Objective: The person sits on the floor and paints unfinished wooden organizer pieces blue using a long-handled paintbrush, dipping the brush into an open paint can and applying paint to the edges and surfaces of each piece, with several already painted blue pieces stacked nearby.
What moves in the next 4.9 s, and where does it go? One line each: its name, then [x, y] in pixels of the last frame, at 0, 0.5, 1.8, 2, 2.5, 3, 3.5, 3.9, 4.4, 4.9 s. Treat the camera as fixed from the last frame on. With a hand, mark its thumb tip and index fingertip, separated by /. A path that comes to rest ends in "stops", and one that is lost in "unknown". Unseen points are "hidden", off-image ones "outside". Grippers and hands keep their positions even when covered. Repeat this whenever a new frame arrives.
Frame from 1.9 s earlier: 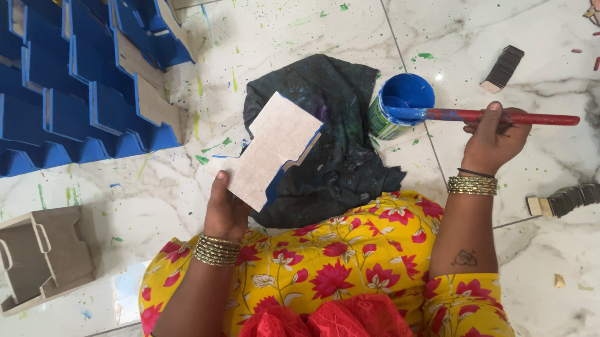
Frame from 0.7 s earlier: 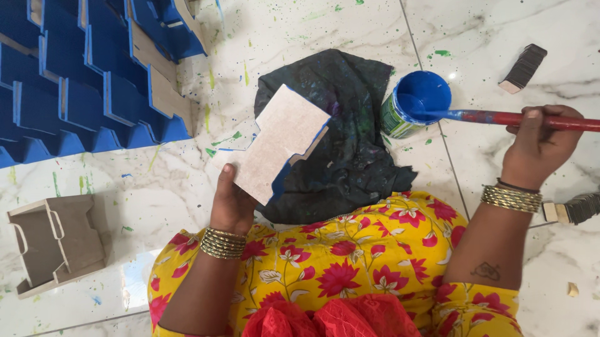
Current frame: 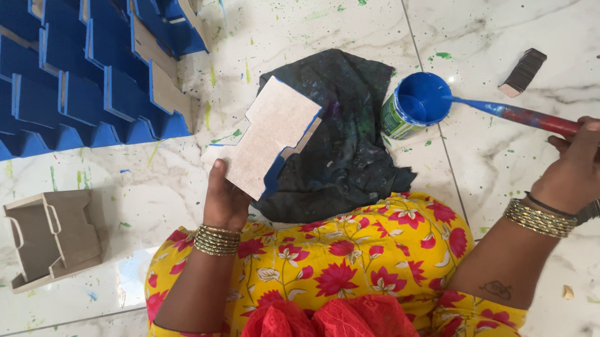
partly painted wooden organizer: [269, 139] [267, 136] [258, 113] [268, 118] [268, 114] [277, 120] stops
long red-handled paintbrush: [536, 119] [524, 128] [391, 171] [369, 195] [352, 192] [344, 196] [353, 202] [355, 206] [388, 210] [390, 211]
left hand: [219, 161]/[237, 147] [216, 159]/[236, 144] [208, 147]/[233, 138] [213, 149]/[242, 142] [208, 145]/[231, 140] [213, 150]/[242, 143] stops
right hand: [593, 119]/[581, 118] [571, 115]/[571, 123] [419, 185]/[431, 179] [374, 213]/[394, 202] [341, 206]/[362, 193] [337, 212]/[357, 200] [350, 218]/[368, 211] [350, 222]/[371, 213] [389, 231]/[413, 222] [390, 232]/[418, 223]

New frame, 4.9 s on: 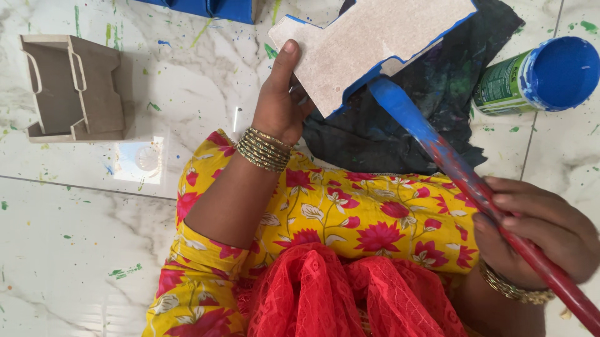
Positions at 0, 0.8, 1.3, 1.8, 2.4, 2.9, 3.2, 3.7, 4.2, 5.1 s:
partly painted wooden organizer: [371, 39] [389, 60] [386, 58] [388, 56] [386, 53] [383, 50] [381, 51] [380, 50] [380, 53] [392, 65]
long red-handled paintbrush: [483, 195] [474, 174] [470, 178] [476, 186] [503, 201] [507, 202] [493, 197] [505, 204] [508, 193] [474, 167]
left hand: [288, 49]/[305, 51] [309, 59]/[327, 63] [305, 59]/[321, 62] [306, 58]/[323, 59] [304, 57]/[322, 58] [304, 52]/[319, 57] [301, 54]/[320, 58] [298, 53]/[320, 57] [299, 54]/[318, 57] [312, 60]/[324, 62]
right hand: [473, 217]/[515, 219] [461, 185]/[497, 185] [452, 181]/[485, 186] [458, 199]/[492, 201] [489, 213]/[529, 220] [500, 224]/[542, 229] [482, 205]/[518, 212] [497, 218]/[540, 227] [501, 209]/[542, 214] [456, 166]/[487, 171]

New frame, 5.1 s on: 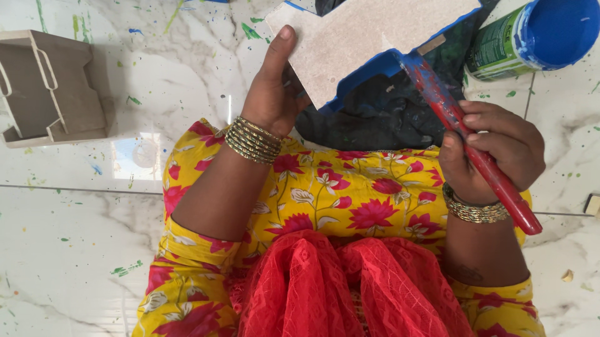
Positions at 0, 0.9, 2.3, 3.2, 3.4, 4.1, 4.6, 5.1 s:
partly painted wooden organizer: [373, 32] [360, 38] [330, 72] [333, 70] [333, 68] [350, 24] [341, 26] [342, 27]
long red-handled paintbrush: [464, 134] [455, 141] [464, 133] [478, 128] [449, 131] outside outside outside
left hand: [285, 33]/[303, 36] [280, 31]/[302, 32] [268, 36]/[314, 36] [271, 44]/[311, 37] [271, 36]/[311, 38] [272, 31]/[303, 25] [270, 29]/[298, 25] [269, 28]/[292, 29]
right hand: [445, 134]/[478, 136] [436, 145]/[470, 150] [448, 133]/[483, 138] [452, 133]/[487, 142] [438, 136]/[469, 145] outside outside outside

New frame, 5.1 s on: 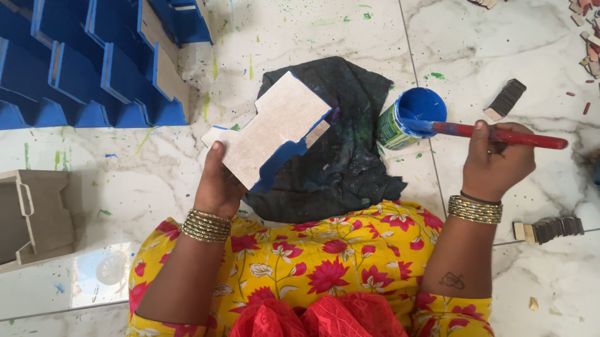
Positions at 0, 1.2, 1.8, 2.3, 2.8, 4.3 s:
partly painted wooden organizer: [274, 133] [273, 132] [280, 121] [280, 123] [274, 132] [269, 153]
long red-handled paintbrush: [483, 133] [526, 150] [436, 131] [396, 147] [398, 153] [399, 159]
right hand: [482, 125]/[495, 129] [564, 140]/outside [484, 118]/[475, 122] [416, 137]/[417, 138] [409, 165]/[423, 154] [432, 186]/[443, 165]

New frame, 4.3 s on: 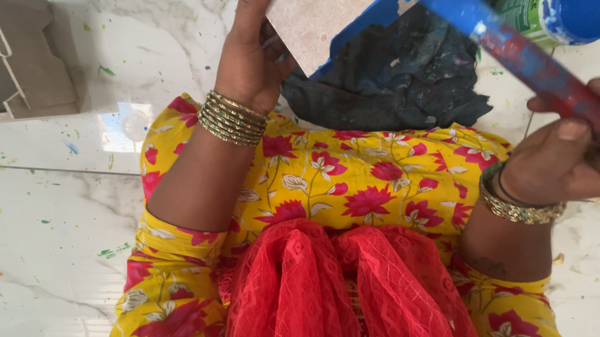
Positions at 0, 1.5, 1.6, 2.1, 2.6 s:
partly painted wooden organizer: [330, 19] [323, 44] [322, 44] [310, 50] [310, 49]
long red-handled paintbrush: [530, 66] [560, 55] [547, 56] [553, 76] [546, 76]
left hand: outside [258, 11]/[288, 16] [259, 12]/[290, 14] [251, 14]/[289, 10] [248, 11]/[289, 10]
right hand: [571, 120]/outside [576, 92]/[562, 76] [555, 91]/[555, 70] [567, 92]/[552, 82] [565, 98]/[546, 80]

